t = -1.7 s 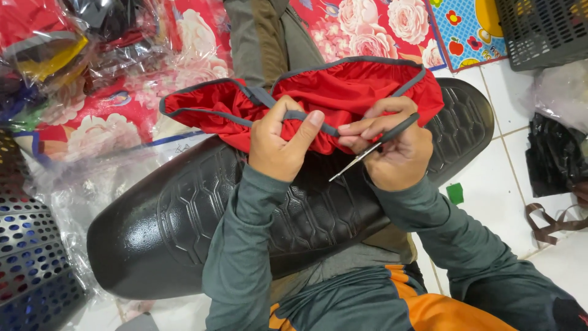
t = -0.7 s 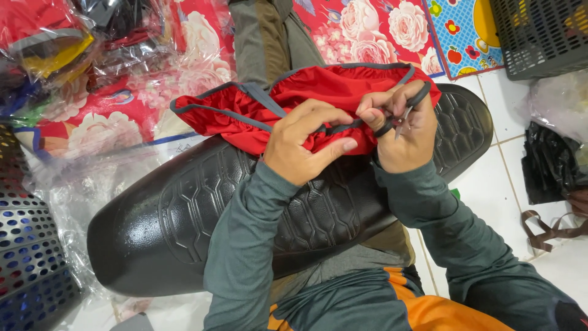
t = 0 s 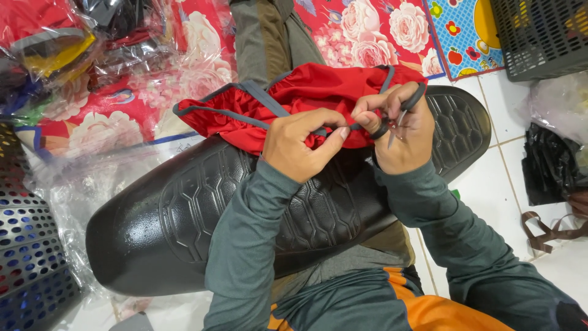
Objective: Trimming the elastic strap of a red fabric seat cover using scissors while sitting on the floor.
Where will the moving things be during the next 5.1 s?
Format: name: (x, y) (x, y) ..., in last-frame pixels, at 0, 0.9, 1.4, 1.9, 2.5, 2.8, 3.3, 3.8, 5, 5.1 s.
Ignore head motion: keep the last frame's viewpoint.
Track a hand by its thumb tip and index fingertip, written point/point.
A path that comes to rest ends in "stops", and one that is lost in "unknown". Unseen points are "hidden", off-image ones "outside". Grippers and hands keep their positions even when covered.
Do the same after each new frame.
black-handled scissors: (395, 124) (391, 123) (383, 136) (381, 141) (382, 142) (394, 130) (379, 107) (402, 112) (386, 150) (382, 161)
left hand: (344, 129)/(346, 123) (342, 127)/(342, 127) (343, 128)/(341, 133) (344, 130)/(343, 134) (346, 132)/(344, 134) (343, 132)/(342, 135) (330, 129)/(334, 127) (146, 89)/(146, 93) (338, 131)/(335, 124) (339, 130)/(335, 124)
right hand: (354, 110)/(386, 115) (396, 149)/(417, 112) (394, 161)/(408, 127) (392, 164)/(405, 136) (391, 164)/(405, 141) (396, 157)/(409, 133) (372, 120)/(391, 94) (397, 123)/(416, 100) (379, 148)/(393, 130) (373, 159)/(389, 145)

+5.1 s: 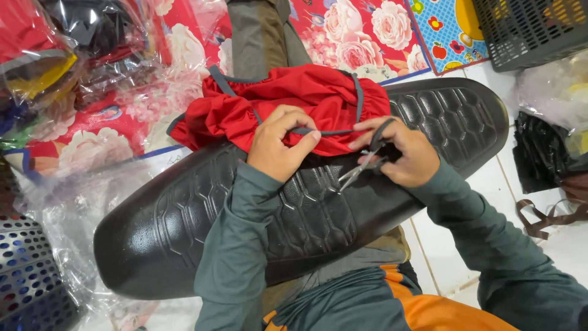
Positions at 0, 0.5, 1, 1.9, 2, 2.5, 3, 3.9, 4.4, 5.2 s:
red fabric seat cover with gray elastic trim: (285, 107) (284, 108) (288, 110) (297, 117) (299, 116) (299, 118) (283, 120) (294, 137) (315, 160) (336, 162)
black-handled scissors: (365, 164) (355, 206) (457, 174) (424, 120) (439, 125) (455, 155) (399, 128) (429, 148) (413, 227) (467, 196)
left hand: (320, 136)/(316, 130) (323, 121)/(324, 117) (325, 128)/(331, 125) (321, 127)/(331, 120) (333, 133)/(333, 119) (335, 123)/(333, 117) (359, 154)/(353, 140) (334, 170)/(352, 158) (304, 121)/(306, 101) (331, 150)/(339, 141)
right hand: (355, 162)/(370, 147) (343, 200)/(358, 189) (407, 185)/(414, 154) (400, 134)/(419, 112) (412, 139)/(432, 118) (427, 166)/(445, 143) (374, 139)/(387, 119) (408, 164)/(409, 138) (422, 204)/(419, 216) (464, 187)/(466, 201)

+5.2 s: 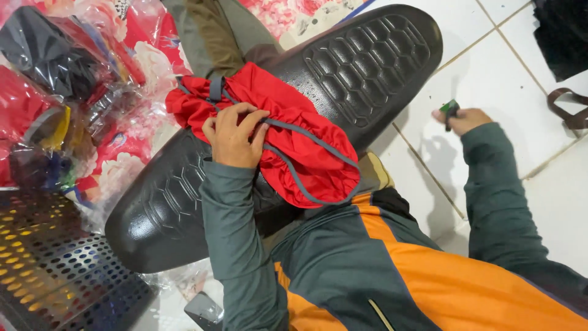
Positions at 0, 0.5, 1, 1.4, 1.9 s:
red fabric seat cover with gray elastic trim: (271, 133) (273, 136) (268, 136) (260, 136) (257, 138)
black-handled scissors: (449, 116) (421, 145) (409, 146) (414, 150) (403, 150)
left hand: (265, 124)/(265, 114) (267, 122)/(268, 116) (259, 119)/(261, 113) (259, 121)/(257, 117) (256, 121)/(253, 117)
right hand: (442, 108)/(452, 120) (437, 148)/(439, 150) (423, 148)/(433, 134) (411, 158)/(429, 152) (409, 157)/(416, 151)

